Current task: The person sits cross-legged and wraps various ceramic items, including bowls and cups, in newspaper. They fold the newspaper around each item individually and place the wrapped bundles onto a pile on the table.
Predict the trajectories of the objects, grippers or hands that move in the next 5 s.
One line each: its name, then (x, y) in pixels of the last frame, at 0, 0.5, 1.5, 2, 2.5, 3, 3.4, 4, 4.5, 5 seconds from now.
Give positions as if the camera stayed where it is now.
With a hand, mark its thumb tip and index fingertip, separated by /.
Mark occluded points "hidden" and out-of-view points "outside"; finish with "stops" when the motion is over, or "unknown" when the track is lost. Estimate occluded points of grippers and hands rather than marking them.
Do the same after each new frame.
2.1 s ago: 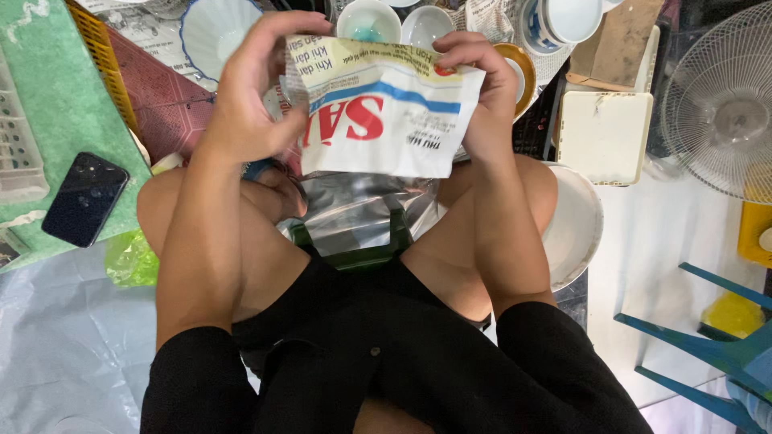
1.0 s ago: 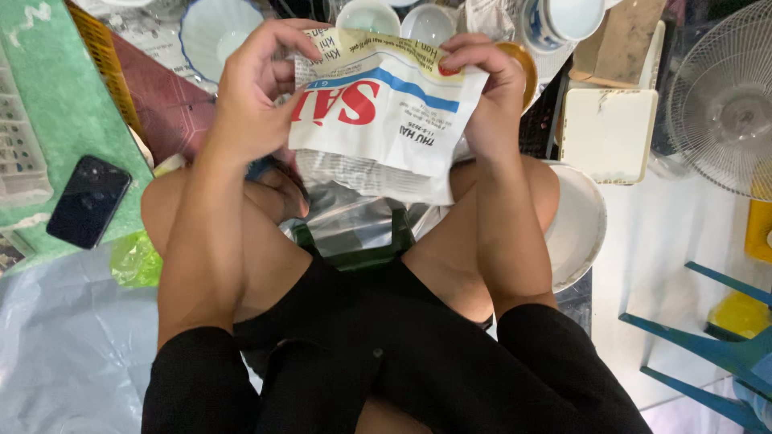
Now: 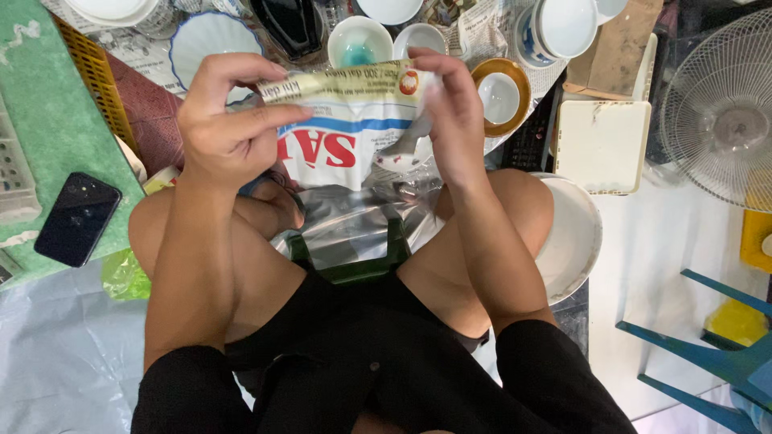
newspaper sheet with red masthead and blue stripe: (350, 127) (341, 167) (323, 129) (350, 161) (360, 163) (370, 161) (365, 164) (353, 132) (362, 132) (370, 132)
left hand: (272, 112)/(304, 107) (286, 174)/(307, 121) (302, 115)/(307, 95) (336, 139)/(323, 136) (339, 147)/(324, 140) (325, 143)/(301, 134) (325, 125)/(316, 111) (324, 111)/(319, 99) (332, 109)/(333, 97) (293, 110)/(308, 117)
right hand: (425, 90)/(418, 66) (395, 118)/(424, 73) (365, 119)/(382, 92) (393, 125)/(419, 59) (431, 93)/(416, 66) (415, 97)/(417, 92) (414, 102)/(413, 95) (385, 144)/(386, 118) (393, 118)/(393, 95) (419, 102)/(412, 84)

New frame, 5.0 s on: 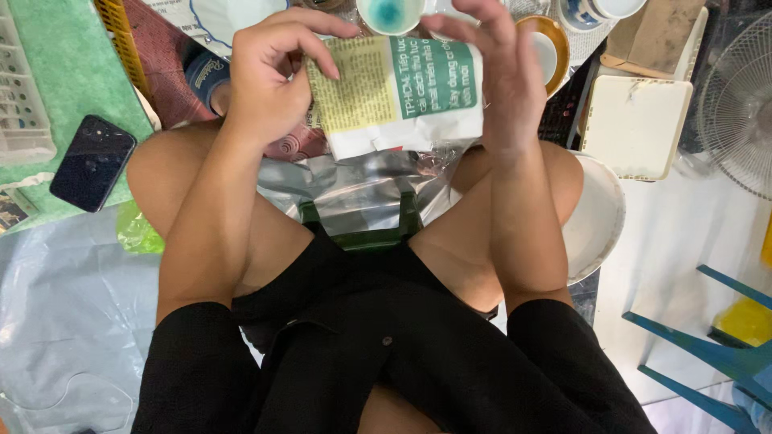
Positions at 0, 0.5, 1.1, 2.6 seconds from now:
newspaper sheet with red masthead and blue stripe: (396, 94) (393, 108) (391, 130) (384, 81)
left hand: (315, 66)/(331, 73) (364, 109)/(369, 54) (372, 119)/(379, 78) (358, 56)/(361, 40)
right hand: (453, 62)/(446, 42) (406, 103)/(426, 52) (406, 97)/(402, 84) (406, 56)/(407, 41)

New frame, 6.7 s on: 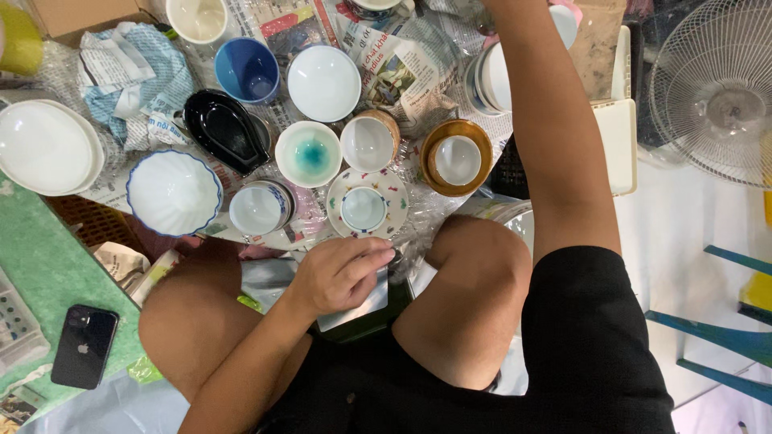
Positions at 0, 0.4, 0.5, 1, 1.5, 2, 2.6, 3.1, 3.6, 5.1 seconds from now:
newspaper sheet with green crowd photo: hidden (382, 31) (305, 157) (244, 213) (311, 245) (328, 246) (322, 285) (292, 264) (304, 263) (264, 240)
left hand: (372, 261)/(387, 251) (343, 243)/(330, 200) (308, 249)/(287, 179) (198, 227)/(218, 182) (262, 266)/(256, 219) (274, 263)/(276, 233) (247, 278)/(271, 275) (240, 240)/(261, 239) (249, 237)/(267, 235) (238, 233)/(233, 222)

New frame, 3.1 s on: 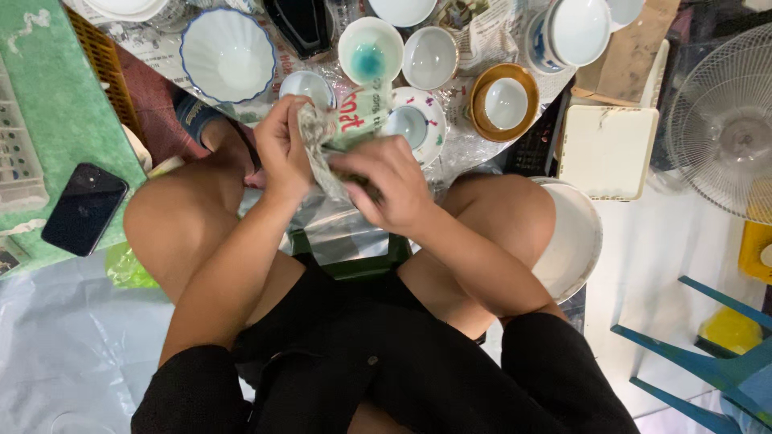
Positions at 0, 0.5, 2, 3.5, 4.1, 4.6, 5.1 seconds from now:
newspaper sheet with green crowd photo: (344, 139) (355, 140) (319, 112) (381, 137) (494, 252) (541, 345) (557, 364)
small blue-and-white ceramic piece: hidden hidden (368, 65) (371, 80) (371, 80) hidden hidden
left hand: (299, 104)/(315, 113) (308, 102)/(323, 109) (298, 97)/(296, 85) (303, 136)/(316, 104) (446, 257)/(451, 232) (493, 287)/(514, 282) (550, 378)/(589, 355)
right hand: (352, 177)/(348, 154) (367, 168)/(369, 147) (374, 66)/(368, 59) (404, 139)/(423, 88) (518, 273)/(559, 248) (552, 370)/(609, 385) (538, 361)/(552, 364)

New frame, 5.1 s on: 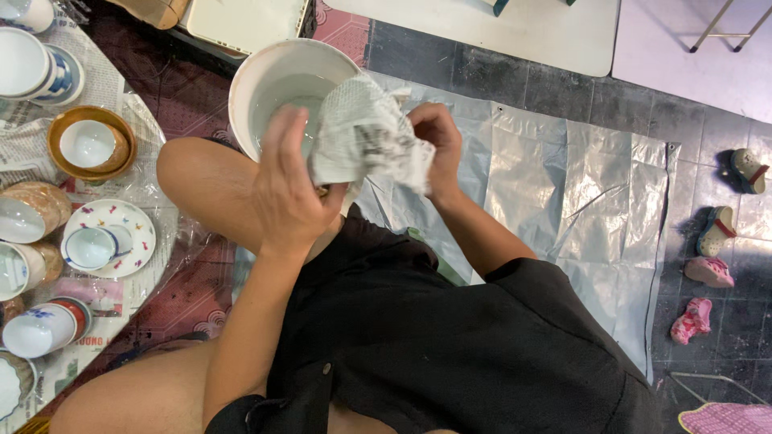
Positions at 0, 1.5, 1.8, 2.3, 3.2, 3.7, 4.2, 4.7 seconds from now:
newspaper sheet with green crowd photo: (368, 139) (418, 149) (301, 131) (155, 261) (100, 249) (81, 247) (100, 252) (85, 249)
left hand: (345, 165)/(309, 126) (337, 91)/(325, 85) (203, 82)/(186, 67) (88, 230)/(29, 206) (9, 291)/(9, 291) (36, 295)/(16, 295) (43, 322)/(38, 313) (42, 340)/(39, 325)
right hand: (388, 144)/(405, 127) (519, 179)/(538, 181) (442, 103)/(442, 102) (149, 163)/(143, 154) (14, 126)/(9, 101) (48, 175)/(30, 172) (48, 162)/(25, 173) (48, 168)/(42, 163)

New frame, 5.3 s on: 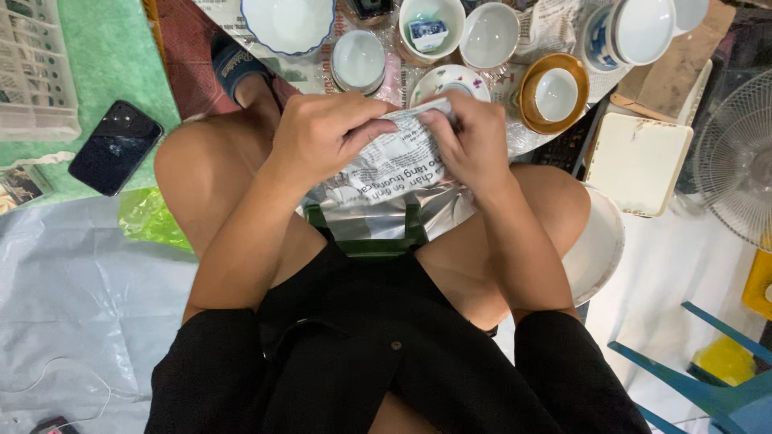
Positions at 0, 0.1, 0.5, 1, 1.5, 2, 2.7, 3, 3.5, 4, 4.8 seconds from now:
newspaper sheet with green crowd photo: (388, 159) (385, 164) (394, 135) (396, 115) (392, 114) (387, 116) (397, 102) (398, 117) (367, 128) (260, 224) hidden
left hand: (393, 127)/(383, 110) (388, 116)/(377, 107) (372, 116)/(367, 90) (351, 99)/(353, 85) (326, 76)/(338, 82) (362, 89)/(355, 61) (377, 97)/(359, 97) (351, 102)/(362, 110) (332, 131)/(346, 96) (218, 230)/(222, 216) outside
right hand: (421, 111)/(431, 98) (431, 101)/(439, 104) (438, 69)/(445, 60) (422, 114)/(439, 86) (431, 94)/(436, 61) (418, 112)/(437, 77) (409, 107)/(435, 45) (418, 105)/(422, 96) (377, 119)/(383, 97) (305, 199)/(288, 189) (234, 302)/(206, 293)

